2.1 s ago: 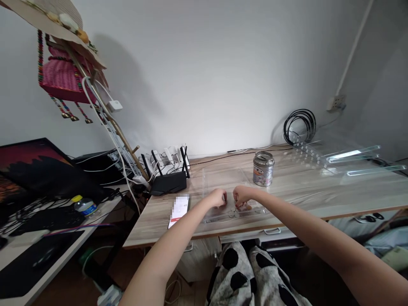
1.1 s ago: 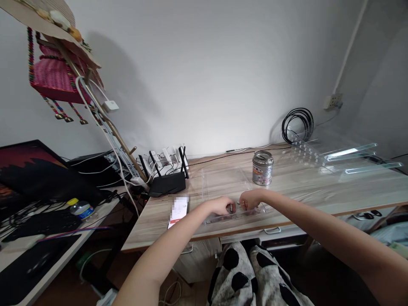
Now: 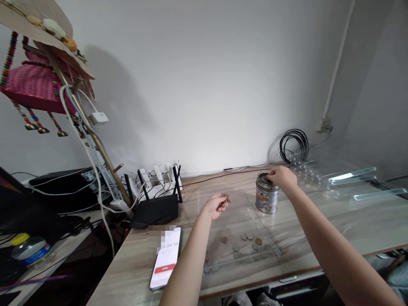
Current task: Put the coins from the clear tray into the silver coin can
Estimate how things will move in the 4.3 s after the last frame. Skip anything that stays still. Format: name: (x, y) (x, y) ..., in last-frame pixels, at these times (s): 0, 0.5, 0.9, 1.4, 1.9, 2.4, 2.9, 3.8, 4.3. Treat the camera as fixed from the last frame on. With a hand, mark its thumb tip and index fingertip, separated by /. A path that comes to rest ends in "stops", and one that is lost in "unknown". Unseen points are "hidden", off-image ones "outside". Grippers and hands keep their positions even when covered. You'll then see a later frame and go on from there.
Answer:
handful of coins: (223, 203) (224, 204) (225, 210) (224, 208) (226, 212) (228, 205) (229, 209) hidden hidden
left hand: (227, 197)/(228, 196) (230, 197)/(230, 204) (230, 208)/(232, 203) (229, 197)/(228, 206) (229, 207)/(232, 202) (231, 201)/(227, 191) (228, 198)/(233, 200) (229, 198)/(234, 200) (245, 239)/(246, 234)
right hand: (267, 176)/(270, 178) (228, 198)/(225, 199) (271, 176)/(269, 176) (229, 199)/(227, 199) (272, 177)/(270, 177) (232, 200)/(229, 203) (272, 178)/(269, 178) (268, 176)/(267, 176) (253, 234)/(250, 230)

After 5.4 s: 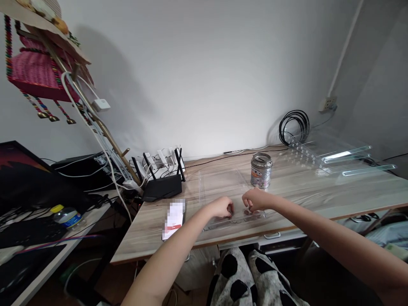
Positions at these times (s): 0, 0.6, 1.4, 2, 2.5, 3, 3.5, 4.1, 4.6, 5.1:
handful of coins: (229, 208) (232, 211) (224, 199) (214, 196) hidden hidden hidden hidden (221, 191) (212, 177)
left hand: (231, 218)/(234, 215) (230, 222)/(239, 217) (226, 189)/(228, 192) (218, 190)/(219, 194) (224, 211)/(223, 206) (225, 215)/(225, 209) (221, 212)/(221, 209) (221, 214)/(220, 215) (224, 182)/(226, 190) (215, 169)/(215, 177)
right hand: (255, 211)/(249, 209) (256, 216)/(252, 215) (223, 190)/(223, 186) (259, 212)/(257, 213) (248, 216)/(243, 215) (239, 218)/(229, 214) (234, 219)/(227, 215) (231, 213)/(232, 211) (223, 186)/(223, 184) (263, 157)/(262, 157)

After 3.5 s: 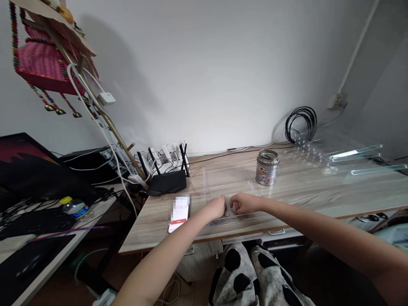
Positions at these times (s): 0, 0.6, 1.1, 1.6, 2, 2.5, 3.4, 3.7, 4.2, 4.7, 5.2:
handful of coins: hidden hidden (227, 187) (217, 173) (228, 171) (221, 178) (224, 179) (221, 179) stops
left hand: (225, 207)/(225, 204) (226, 210)/(224, 210) (229, 177)/(231, 185) (220, 164)/(220, 173) (231, 172)/(231, 178) (226, 173)/(226, 175) (228, 171)/(229, 168) (224, 176)/(228, 173) (225, 173)/(226, 168) (225, 175)/(227, 173) (220, 173)/(224, 173)
right hand: (239, 214)/(231, 210) (236, 208)/(236, 206) (228, 181)/(227, 180) (269, 154)/(267, 154) (263, 150)/(262, 147) (261, 150)/(259, 149) (228, 173)/(229, 178) (261, 150)/(261, 152) (264, 149)/(264, 149) (244, 162)/(242, 164) (254, 153)/(252, 152)

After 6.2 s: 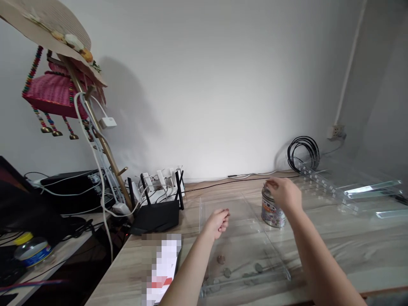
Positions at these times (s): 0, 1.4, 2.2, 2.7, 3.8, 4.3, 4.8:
handful of coins: hidden hidden hidden hidden (227, 266) (214, 272) (214, 272)
left hand: (230, 211)/(227, 216) (221, 201)/(233, 207) (233, 216)/(236, 214) (220, 264)/(225, 259) (229, 281)/(229, 280) (208, 283)/(220, 279) (209, 279)/(212, 283)
right hand: (266, 186)/(265, 184) (243, 201)/(239, 200) (279, 190)/(278, 191) (255, 258)/(246, 252) (262, 278)/(252, 277) (254, 279)/(244, 278) (247, 281)/(238, 283)

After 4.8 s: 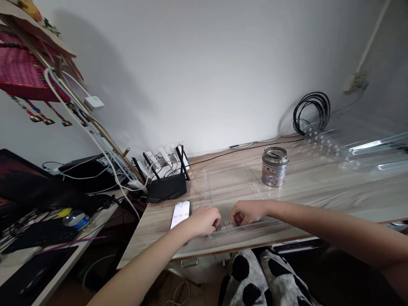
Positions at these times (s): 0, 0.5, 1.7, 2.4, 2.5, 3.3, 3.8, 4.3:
handful of coins: (217, 223) (224, 221) hidden (238, 207) stops
left hand: (213, 228)/(216, 230) (221, 223)/(228, 224) unknown
right hand: (244, 226)/(236, 228) (249, 224)/(246, 221) (265, 156)/(264, 156) (235, 195)/(239, 204) (238, 194)/(241, 198) (254, 172)/(251, 172) (273, 152)/(269, 151) (269, 153)/(266, 152)

